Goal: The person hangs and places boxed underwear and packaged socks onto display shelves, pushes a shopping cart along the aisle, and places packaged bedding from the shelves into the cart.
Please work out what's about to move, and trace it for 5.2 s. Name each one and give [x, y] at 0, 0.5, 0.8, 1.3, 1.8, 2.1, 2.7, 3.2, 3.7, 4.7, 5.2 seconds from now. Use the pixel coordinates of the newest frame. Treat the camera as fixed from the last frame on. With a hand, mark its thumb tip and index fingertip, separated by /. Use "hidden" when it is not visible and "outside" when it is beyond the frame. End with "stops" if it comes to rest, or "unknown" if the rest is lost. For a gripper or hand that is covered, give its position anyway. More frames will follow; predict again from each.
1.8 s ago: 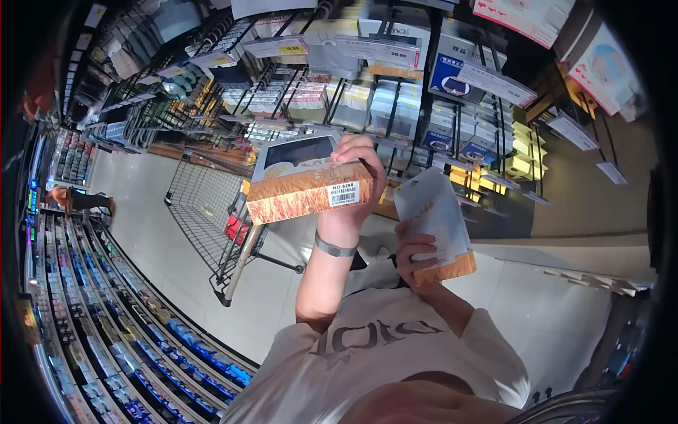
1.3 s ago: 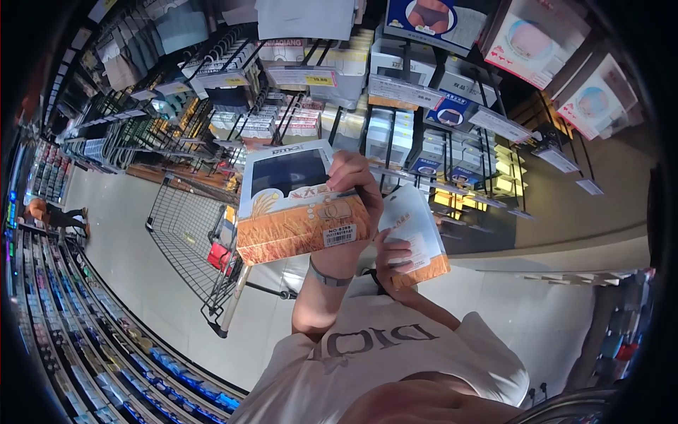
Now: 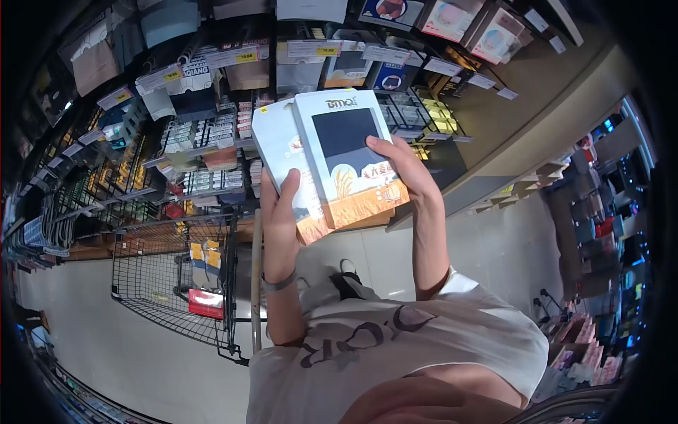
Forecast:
white and orange underwear box: [284, 164] [328, 165] [347, 160] [361, 182] [351, 164] [346, 159] [296, 135] [309, 162] [329, 189] [317, 195] [300, 152]
white and orange underwear box: [351, 157] [332, 155] [350, 150] [364, 146] [346, 137] [342, 135] [349, 123] [335, 133] [323, 144] [328, 140] [361, 128]
left hand: [293, 173]/[289, 154] [306, 163]/[302, 145] [309, 154]/[321, 138] [323, 140]/[341, 140] [305, 137]/[326, 137] [301, 131]/[322, 135] [295, 132]/[298, 121] [294, 142]/[320, 133] [265, 161]/[297, 143] [267, 151]/[290, 132] [269, 141]/[286, 133]
right hand: [369, 139]/[358, 141] [355, 129]/[353, 129] [378, 125]/[380, 133] [391, 115]/[381, 112] [366, 109]/[360, 94] [360, 107]/[353, 95] [381, 108]/[369, 115] [358, 123]/[348, 126] [352, 116]/[337, 125] [356, 127]/[341, 129] [396, 109]/[380, 110]

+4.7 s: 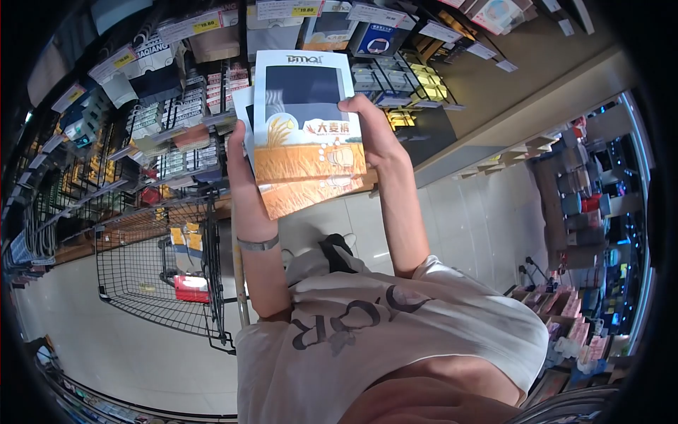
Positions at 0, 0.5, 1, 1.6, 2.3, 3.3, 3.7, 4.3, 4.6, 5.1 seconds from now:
white and orange underwear box: [297, 189] [273, 135] [281, 134] [300, 134] [301, 142] [296, 121] [312, 109] [352, 59] [360, 48] [356, 49]
white and orange underwear box: [307, 117] [348, 102] [384, 91] [292, 120] [263, 130] [300, 111] [312, 83] [355, 44] [362, 34] [357, 34]
left hand: [231, 140]/[259, 113] [234, 126]/[256, 112] [223, 131]/[246, 114] [268, 136]/[256, 112] [278, 142]/[313, 128] [261, 118]/[261, 107] [291, 117]/[278, 102] [342, 69]/[316, 50] [342, 59]/[325, 51] [345, 61]/[317, 48]
right hand: [342, 101]/[322, 103] [390, 79]/[370, 80] [384, 85]/[362, 91] [337, 103]/[336, 104] [312, 109]/[292, 94] [348, 110]/[337, 85] [335, 105]/[359, 69] [369, 57]/[377, 43] [375, 56]/[389, 30] [370, 54]/[385, 27]

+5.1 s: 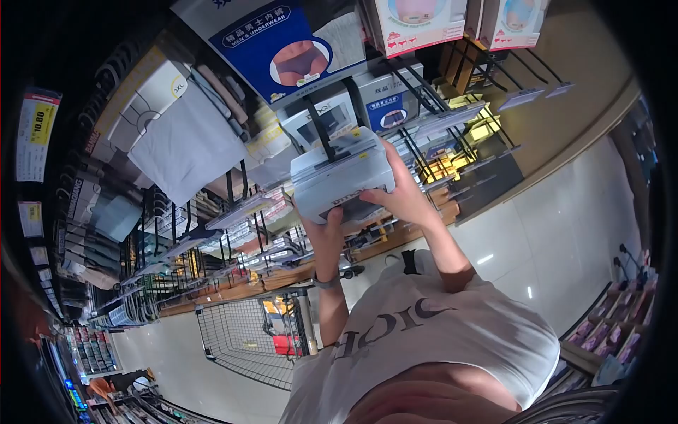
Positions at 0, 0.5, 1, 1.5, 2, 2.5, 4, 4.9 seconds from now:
white and orange underwear box: [344, 188] [342, 184] [342, 182] [330, 144] [323, 130] [317, 134] stops
white and orange underwear box: [338, 164] [334, 160] [333, 157] [324, 124] [318, 118] [319, 114] hidden hidden
red underwear boxes: [285, 344] [285, 344] [285, 344] [285, 344] [285, 344] [285, 344] [285, 344] [349, 341]
wire shopping cart: [254, 339] [254, 339] [254, 339] [254, 339] [254, 339] [254, 339] [288, 359] [339, 347]
left hand: [339, 205]/[309, 188] [337, 196]/[303, 180] [326, 190]/[315, 181] [319, 167]/[311, 158] [318, 136]/[295, 130] [360, 247]/[354, 231] [363, 344]/[361, 342] [325, 348]/[323, 345]
right hand: [359, 199]/[368, 136] [356, 183]/[352, 141] [351, 179]/[344, 130] [336, 146]/[346, 92] [330, 115]/[349, 94] [367, 231]/[362, 224] [384, 390]/[384, 383] [345, 363]/[340, 360]

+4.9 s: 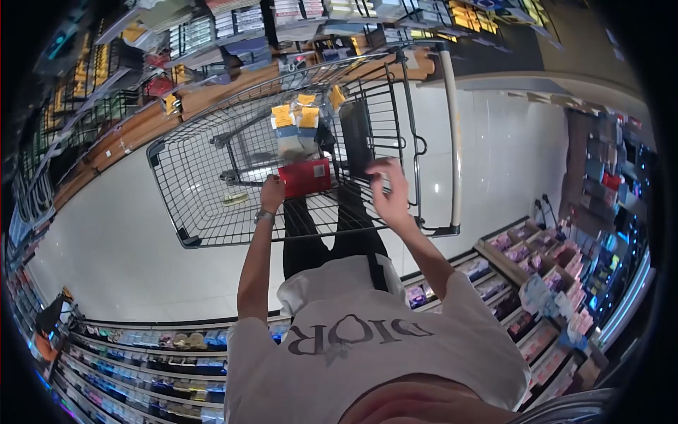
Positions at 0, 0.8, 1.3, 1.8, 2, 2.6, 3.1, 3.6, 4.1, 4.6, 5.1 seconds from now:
red underwear boxes: [304, 177] [287, 151] [451, 273] [560, 354] [565, 357] [594, 315] [625, 220] [621, 159] [610, 93] [605, 69] [621, 79]
left hand: [283, 180]/[278, 178] [285, 174]/[278, 169] [280, 219]/[279, 221] [514, 304]/[517, 266] [530, 323]/[534, 294] [577, 300]/[582, 267] [620, 204]/[617, 180] [636, 160]/[627, 139] unknown
right hand: [377, 177]/[373, 171] [317, 166]/[321, 166] [359, 235]/[361, 197] [478, 318]/[490, 295] [493, 328]/[508, 310] [579, 297]/[593, 278] [622, 229]/[633, 212] [632, 168]/[634, 138] unknown

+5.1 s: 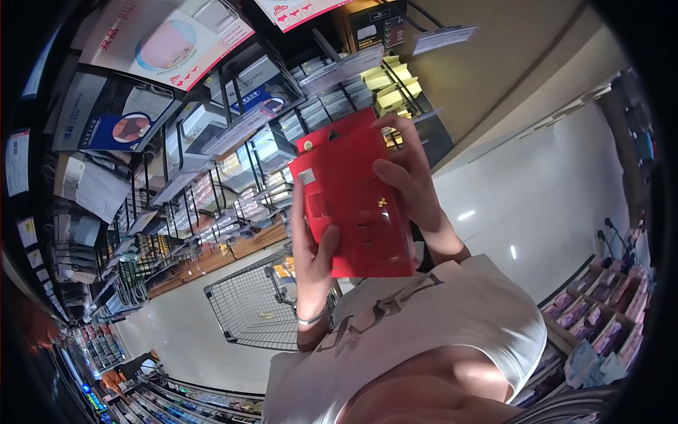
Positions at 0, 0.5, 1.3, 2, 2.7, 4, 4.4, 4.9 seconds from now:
red underwear boxes: [355, 198] [351, 236] [490, 209] [523, 214] [522, 234] [501, 208] [495, 207] [422, 231]
left hand: [339, 226]/[290, 182] [308, 283]/[334, 223] [423, 299]/[458, 221] [498, 293]/[463, 215] [514, 286]/[450, 218] [490, 259]/[451, 205] [481, 264]/[441, 203] [390, 300]/[366, 239]
right hand: [378, 161]/[377, 120] [426, 279]/[408, 264] [515, 236]/[541, 209] [533, 220]/[554, 217] [538, 225]/[544, 203] [502, 176]/[510, 151] [504, 201]/[520, 165] [466, 229]/[490, 190]

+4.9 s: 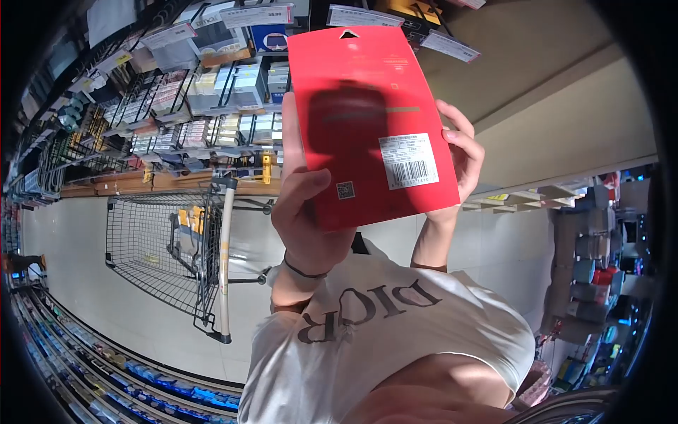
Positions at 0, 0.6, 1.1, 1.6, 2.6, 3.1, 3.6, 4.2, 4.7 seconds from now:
red underwear boxes: [371, 129] [270, 157] [264, 162] [266, 163] [296, 220] [292, 223] [325, 184] [349, 68] [348, 45]
left hand: [310, 179]/[311, 122] [197, 201]/[216, 158] [191, 196]/[225, 157] [229, 199]/[233, 132] [237, 225]/[261, 186] [233, 220]/[255, 189] [262, 172]/[299, 155] [341, 59]/[333, 51] [338, 46]/[328, 32]
right hand: [410, 161]/[446, 127] [309, 179]/[336, 135] [297, 196]/[325, 151] [295, 246]/[319, 204] [325, 264]/[332, 261] [361, 297]/[357, 261] [347, 200]/[383, 153] [355, 70]/[374, 60] [352, 52]/[373, 40]

